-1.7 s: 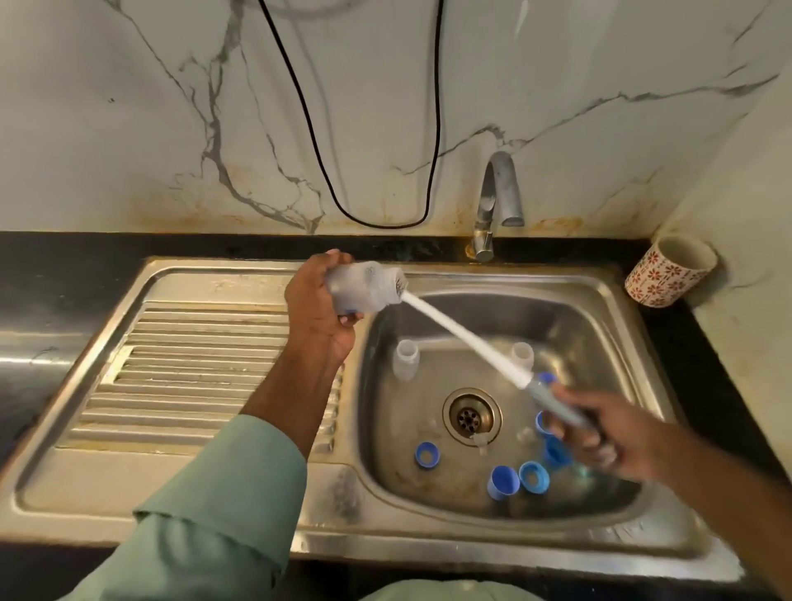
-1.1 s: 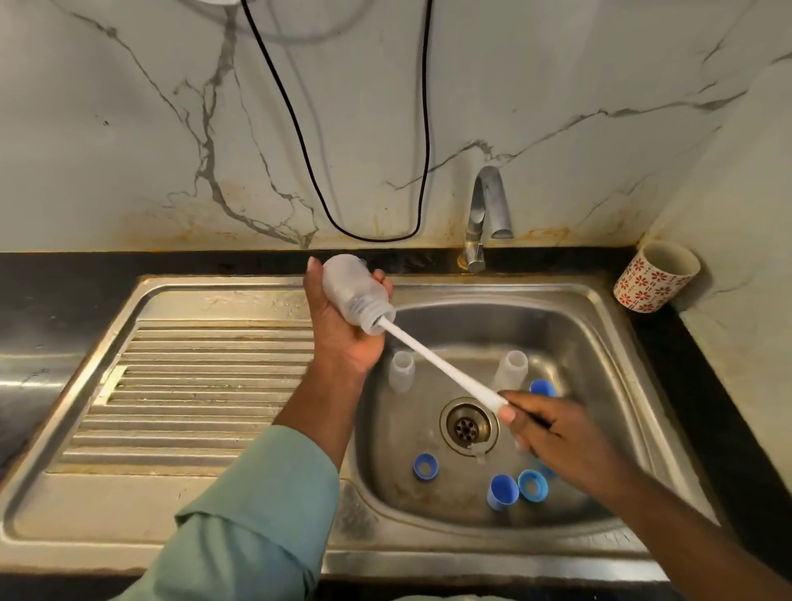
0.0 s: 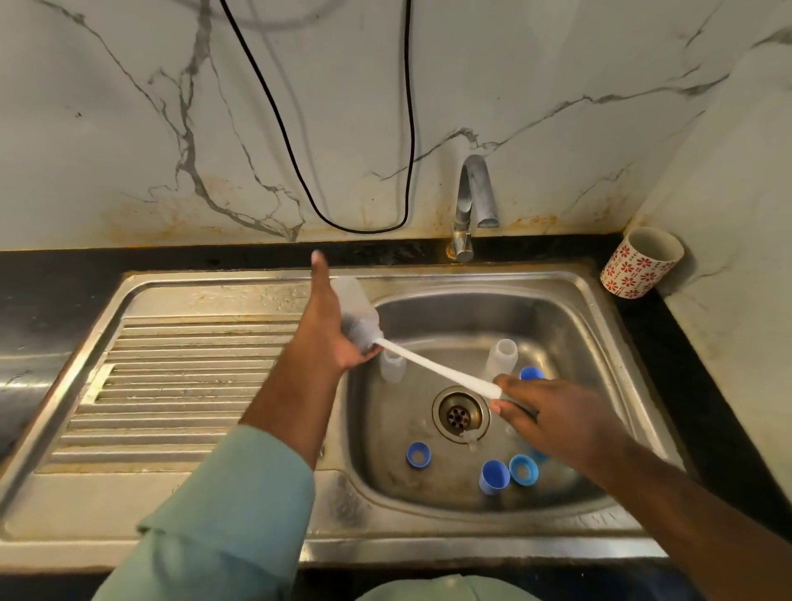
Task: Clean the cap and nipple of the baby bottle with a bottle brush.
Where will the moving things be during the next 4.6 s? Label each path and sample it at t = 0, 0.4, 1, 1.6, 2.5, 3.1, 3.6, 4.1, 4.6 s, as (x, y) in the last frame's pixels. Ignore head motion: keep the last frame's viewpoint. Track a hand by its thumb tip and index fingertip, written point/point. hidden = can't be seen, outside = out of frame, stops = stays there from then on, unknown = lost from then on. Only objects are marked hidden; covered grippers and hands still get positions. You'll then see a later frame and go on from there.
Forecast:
translucent baby bottle with colorful print: (356, 312) (346, 299) (339, 299) (329, 296) (335, 287) (347, 294) (364, 298) (375, 303) (375, 301)
white and gray bottle brush: (460, 378) (459, 372) (473, 359) (477, 386) (492, 340) (500, 340) (496, 380) (509, 347) (511, 350)
left hand: (333, 255)/(357, 300) (321, 264)/(363, 283) (309, 260)/(342, 276) (293, 263)/(338, 274) (320, 250)/(320, 268) (338, 253)/(331, 272) (357, 255)/(365, 278) (389, 292)/(366, 289) (390, 292)/(363, 282)
right hand: (493, 399)/(487, 376) (487, 402)/(499, 401) (507, 375)/(513, 387) (509, 398)/(505, 429) (532, 359)/(543, 359) (537, 343)/(542, 341) (518, 392)/(514, 409) (550, 364)/(548, 361) (542, 364)/(536, 365)

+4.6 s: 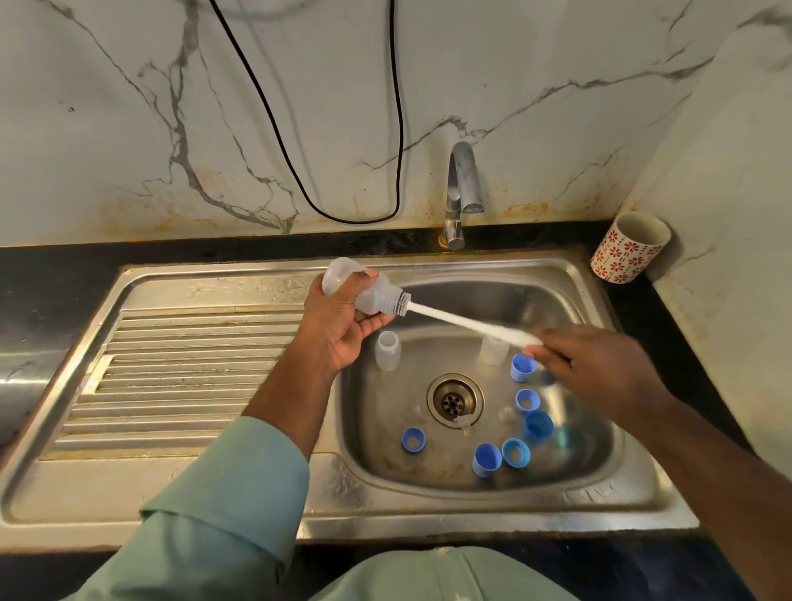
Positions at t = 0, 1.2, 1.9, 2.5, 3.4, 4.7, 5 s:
translucent baby bottle with colorful print: (365, 288) (360, 278) (330, 255) (337, 246) (357, 261) (370, 263) (370, 262)
white and gray bottle brush: (497, 332) (438, 330) (444, 325) (435, 315) (444, 312) (470, 335) (478, 332)
left hand: (378, 277)/(354, 269) (384, 265)/(334, 263) (358, 237)/(312, 244) (359, 228)/(319, 229) (343, 241)/(339, 252) (389, 278)/(354, 240) (391, 278)/(360, 239)
right hand: (526, 344)/(522, 347) (442, 348)/(435, 316) (446, 344)/(437, 302) (437, 338)/(429, 298) (446, 332)/(438, 281) (467, 340)/(454, 319) (475, 335)/(462, 311)

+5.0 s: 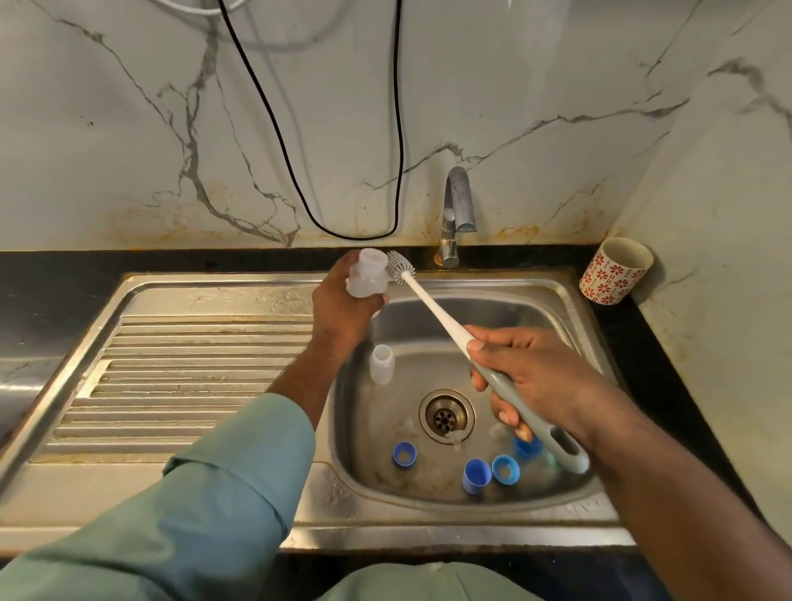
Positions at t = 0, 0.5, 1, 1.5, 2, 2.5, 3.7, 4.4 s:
translucent baby bottle with colorful print: (368, 276) (370, 278) (366, 283) (365, 287) (363, 283) (368, 299) (378, 290) (377, 298)
white and gray bottle brush: (468, 343) (464, 347) (455, 348) (457, 347) (469, 340) (472, 349) (484, 341) (463, 340)
left hand: (388, 292)/(359, 255) (390, 291)/(372, 261) (390, 292)/(362, 263) (382, 292)/(363, 262) (388, 282)/(361, 261) (385, 285)/(367, 255) (368, 259)/(363, 261) (380, 270)/(376, 270)
right hand: (464, 345)/(453, 323) (462, 348)/(447, 330) (452, 344)/(442, 322) (451, 353)/(442, 321) (465, 337)/(449, 318) (472, 344)/(462, 364) (486, 333)/(481, 354) (459, 329)/(447, 344)

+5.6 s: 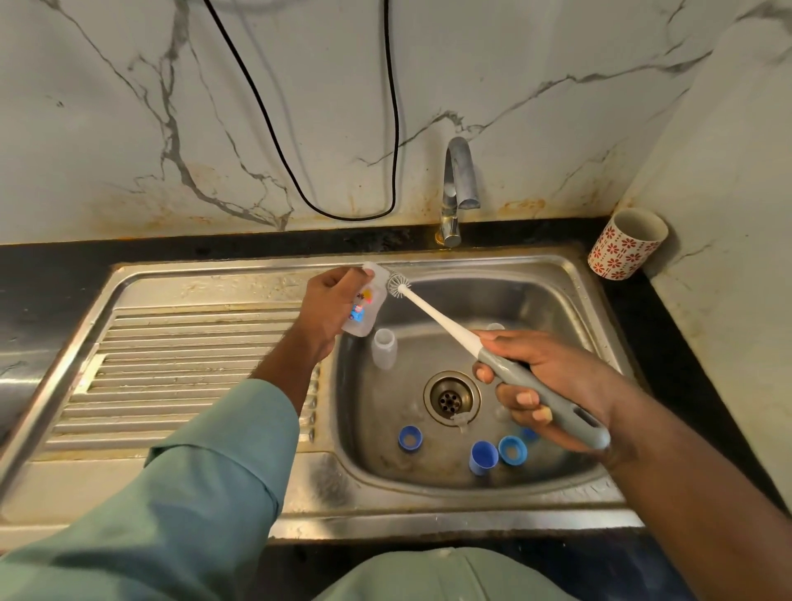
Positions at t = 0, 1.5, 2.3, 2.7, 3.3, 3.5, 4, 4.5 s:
translucent baby bottle with colorful print: (365, 300) (360, 279) (377, 262) (364, 268) (352, 263) (358, 266) (349, 271) (360, 269)
white and gray bottle brush: (479, 349) (473, 346) (476, 309) (468, 331) (474, 334) (470, 326) (463, 339) (439, 335)
left hand: (365, 267)/(370, 273) (383, 285)/(357, 260) (376, 280)/(375, 229) (384, 281)/(363, 248) (378, 277)/(359, 246) (378, 273)/(361, 244) (354, 263)/(350, 262) (355, 252)/(359, 264)
right hand: (478, 336)/(471, 364) (472, 360)/(459, 348) (468, 321)/(470, 284) (472, 347)/(460, 323) (475, 340)/(470, 357) (474, 334)/(476, 348) (469, 353)/(451, 331) (444, 355)/(437, 310)

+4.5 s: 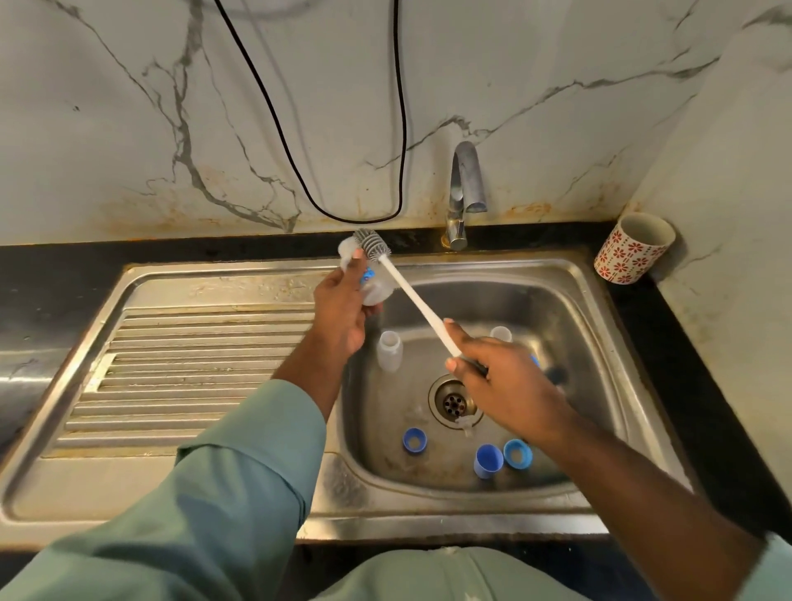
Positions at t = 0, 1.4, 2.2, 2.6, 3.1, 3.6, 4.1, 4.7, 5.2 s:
translucent baby bottle with colorful print: (368, 271) (376, 260) (362, 263) (356, 259) (364, 298) (381, 308) (400, 314) (414, 301) (404, 296)
white and gray bottle brush: (445, 337) (451, 326) (442, 335) (442, 334) (424, 358) (441, 386) (478, 391) (479, 363) (501, 394)
left hand: (362, 255)/(366, 266) (361, 248)/(364, 252) (359, 252)/(357, 262) (359, 236)/(353, 252) (360, 281)/(367, 296) (381, 294)/(378, 305) (393, 293)/(393, 303) (410, 286)/(405, 293) (416, 285)/(388, 291)
right hand: (451, 357)/(444, 312) (457, 345)/(451, 304) (448, 351)/(438, 318) (448, 352)/(441, 312) (429, 379)/(425, 336) (439, 396)/(436, 364) (477, 401)/(468, 384) (479, 376)/(474, 348) (501, 405)/(491, 371)

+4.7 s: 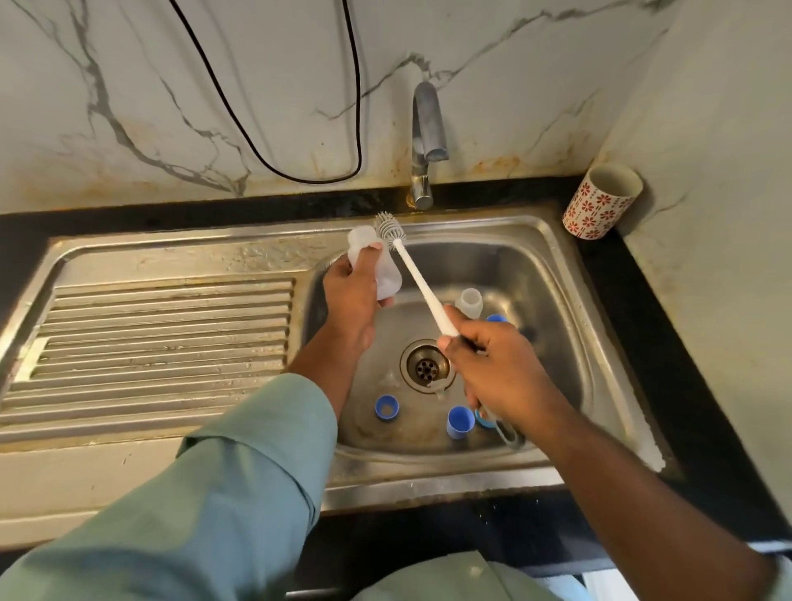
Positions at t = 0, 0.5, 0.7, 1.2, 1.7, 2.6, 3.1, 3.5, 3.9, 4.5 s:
translucent baby bottle with colorful print: (376, 263) (365, 257) (361, 264) (353, 260) (344, 243) (332, 242) (352, 242) (327, 235) (346, 240) (338, 233)
white and gray bottle brush: (444, 323) (466, 353) (468, 361) (431, 342) (423, 320) (427, 328) (430, 313) (433, 329) (419, 330) (425, 335)
left hand: (371, 246)/(366, 254) (376, 244)/(348, 252) (361, 246)/(347, 257) (355, 234)/(353, 255) (333, 213)/(348, 236) (330, 209)/(322, 235) (346, 216)/(348, 240) (314, 212)/(331, 232) (352, 221)/(347, 240) (328, 214)/(335, 224)
right hand: (444, 337)/(439, 308) (466, 365)/(456, 330) (468, 369)/(455, 334) (434, 351)/(423, 316) (434, 338)/(423, 305) (426, 353)/(422, 329) (434, 341)/(423, 309) (435, 351)/(428, 305) (418, 353)/(417, 298) (428, 367)/(424, 299)

